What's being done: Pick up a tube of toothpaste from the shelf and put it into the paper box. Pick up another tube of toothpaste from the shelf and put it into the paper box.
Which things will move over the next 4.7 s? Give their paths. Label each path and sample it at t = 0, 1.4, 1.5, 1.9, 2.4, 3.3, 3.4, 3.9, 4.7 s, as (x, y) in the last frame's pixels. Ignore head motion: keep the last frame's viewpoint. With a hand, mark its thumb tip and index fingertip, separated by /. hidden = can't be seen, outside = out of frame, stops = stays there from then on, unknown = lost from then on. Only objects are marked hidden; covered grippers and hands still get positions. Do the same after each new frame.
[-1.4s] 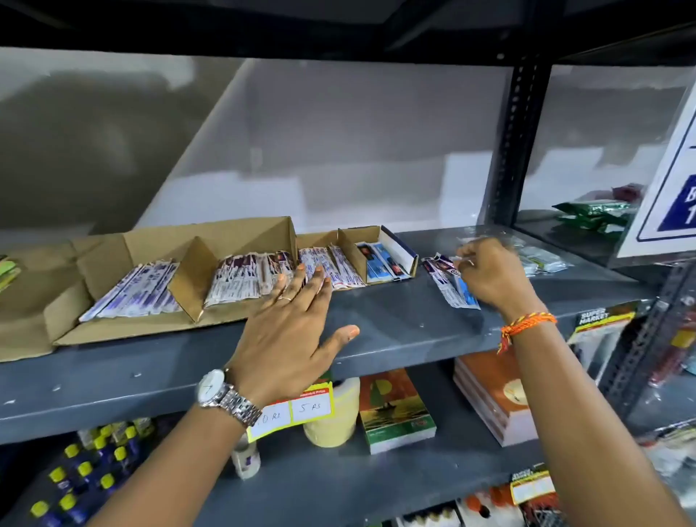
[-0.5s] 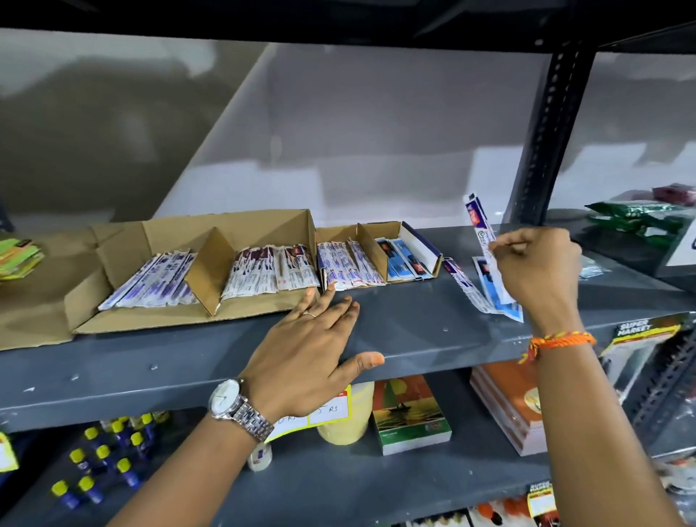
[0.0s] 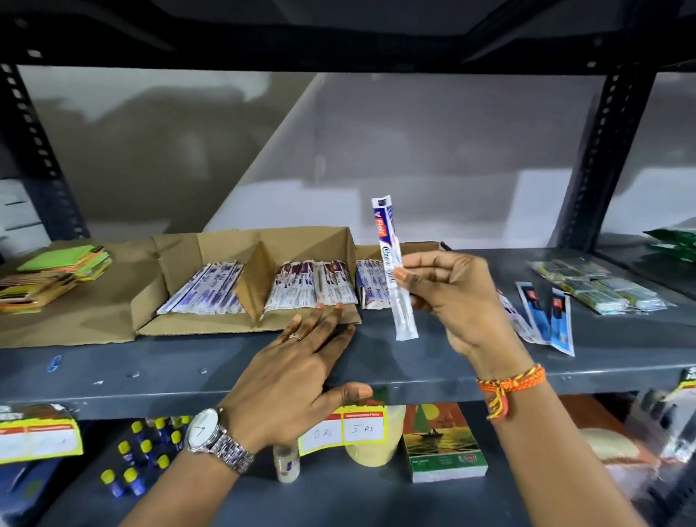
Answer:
white and purple slim packet: (394, 267) (295, 275) (295, 282) hidden hidden hidden hidden hidden hidden
white and purple slim packet: (518, 319) (518, 319) (518, 319) (518, 319) (518, 319) (511, 304) (517, 295) (450, 294) (348, 251)
left hand: (370, 387)/(355, 315) (323, 392)/(303, 325) (323, 392)/(303, 324) (341, 387)/(319, 330) (406, 389)/(385, 318) (405, 391)/(389, 321) (405, 391)/(387, 322) (403, 392)/(383, 326) (328, 394)/(298, 323)
right hand: (394, 275)/(398, 267) (296, 277)/(299, 264) (296, 276)/(300, 264) (420, 256)/(425, 252) (531, 303)/(545, 310) (509, 306)/(522, 304) (516, 296)/(530, 302) (442, 302)/(442, 298) (349, 254)/(348, 245)

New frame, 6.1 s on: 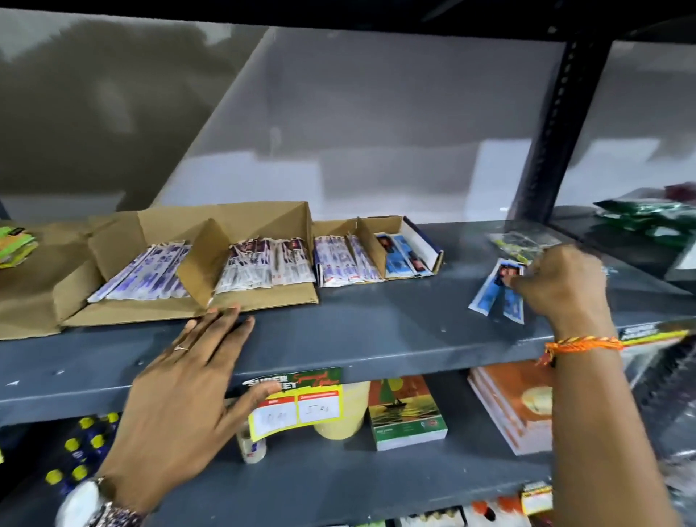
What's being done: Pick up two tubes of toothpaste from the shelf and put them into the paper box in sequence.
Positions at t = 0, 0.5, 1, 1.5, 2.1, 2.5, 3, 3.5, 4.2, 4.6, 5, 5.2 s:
blue slim packet: (490, 287) (496, 286) (466, 240) (377, 278) (425, 246) (415, 220) (393, 247) (399, 255) hidden hidden hidden hidden
blue slim packet: (513, 294) (513, 294) (513, 294) (513, 294) (513, 294) (513, 294) (513, 294) (513, 294) (516, 294) (507, 274) (450, 300) (413, 311)
left hand: (274, 381)/(248, 326) (273, 381)/(247, 327) (284, 366)/(250, 320) (318, 341)/(292, 291) (321, 343)/(297, 301) (320, 346)/(303, 298) stops
right hand: (510, 282)/(535, 289) (522, 287)/(522, 280) (458, 250)/(468, 231) (380, 289)/(383, 262) (425, 255)/(429, 227) (420, 225)/(421, 210) (393, 245)/(400, 238) (494, 234)/(521, 229) (489, 282)/(494, 274) (480, 256)/(483, 260) (409, 296)/(406, 291) (383, 311)/(384, 308)

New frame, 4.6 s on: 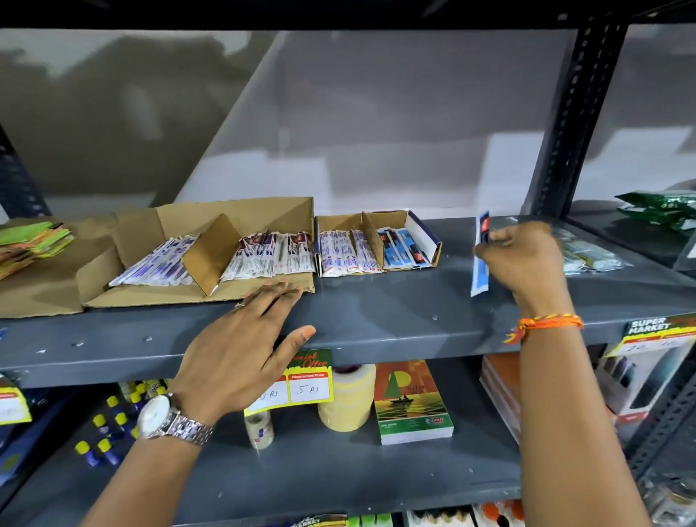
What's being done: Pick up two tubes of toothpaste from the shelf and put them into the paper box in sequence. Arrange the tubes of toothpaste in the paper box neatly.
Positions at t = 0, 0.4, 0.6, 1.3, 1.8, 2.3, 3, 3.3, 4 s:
blue slim packet: (481, 254) (389, 262) (362, 276) (427, 199) (390, 233) (390, 248) (390, 248) hidden hidden
right hand: (478, 247)/(480, 250) (391, 279)/(388, 274) (365, 293)/(366, 289) (423, 211)/(431, 198) (388, 234)/(396, 221) (389, 241)/(392, 231) (425, 270)/(413, 235) (423, 267)/(412, 245) (434, 243)/(411, 237)

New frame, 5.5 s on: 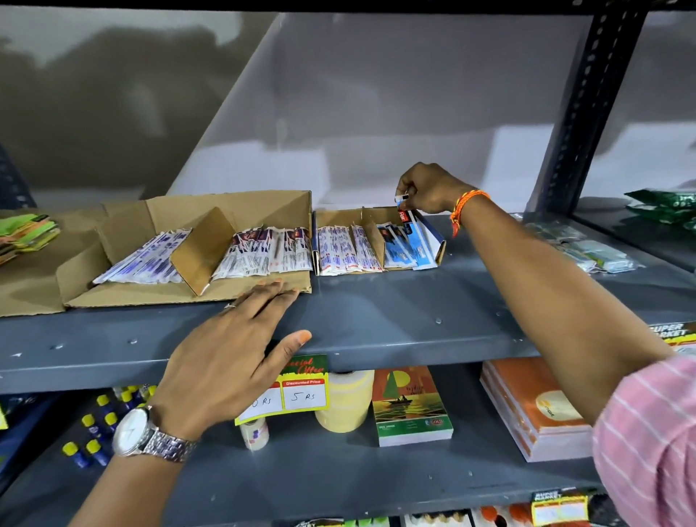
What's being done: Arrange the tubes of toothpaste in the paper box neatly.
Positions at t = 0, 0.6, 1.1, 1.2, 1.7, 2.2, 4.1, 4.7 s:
left hand: (302, 330)/(294, 287) (303, 331)/(296, 286) (304, 329)/(298, 287) (304, 330)/(298, 287) (305, 329)/(296, 295) (306, 329)/(296, 296) (279, 343)/(258, 291) (246, 345)/(226, 297)
right hand: (403, 208)/(401, 199) (424, 271)/(413, 237) (423, 266)/(411, 241) (422, 263)/(410, 243) (349, 280)/(352, 273) (350, 279)/(348, 279) (277, 244)/(266, 250) (299, 240)/(290, 251)

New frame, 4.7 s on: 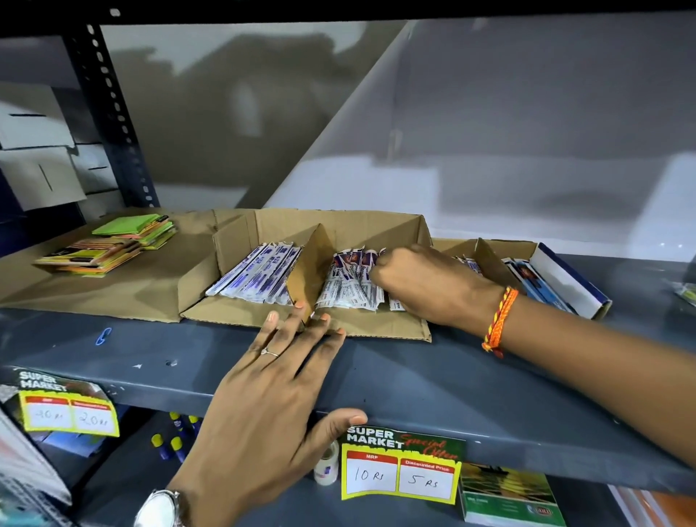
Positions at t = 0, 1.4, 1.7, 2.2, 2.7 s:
left hand: (362, 405)/(336, 334) (406, 365)/(373, 283) (424, 355)/(388, 284) (430, 344)/(389, 280) (451, 328)/(408, 282)
right hand: (414, 274)/(402, 286) (474, 317)/(447, 304) (507, 394)/(488, 377) (511, 394)/(490, 376) (513, 393)/(488, 374)

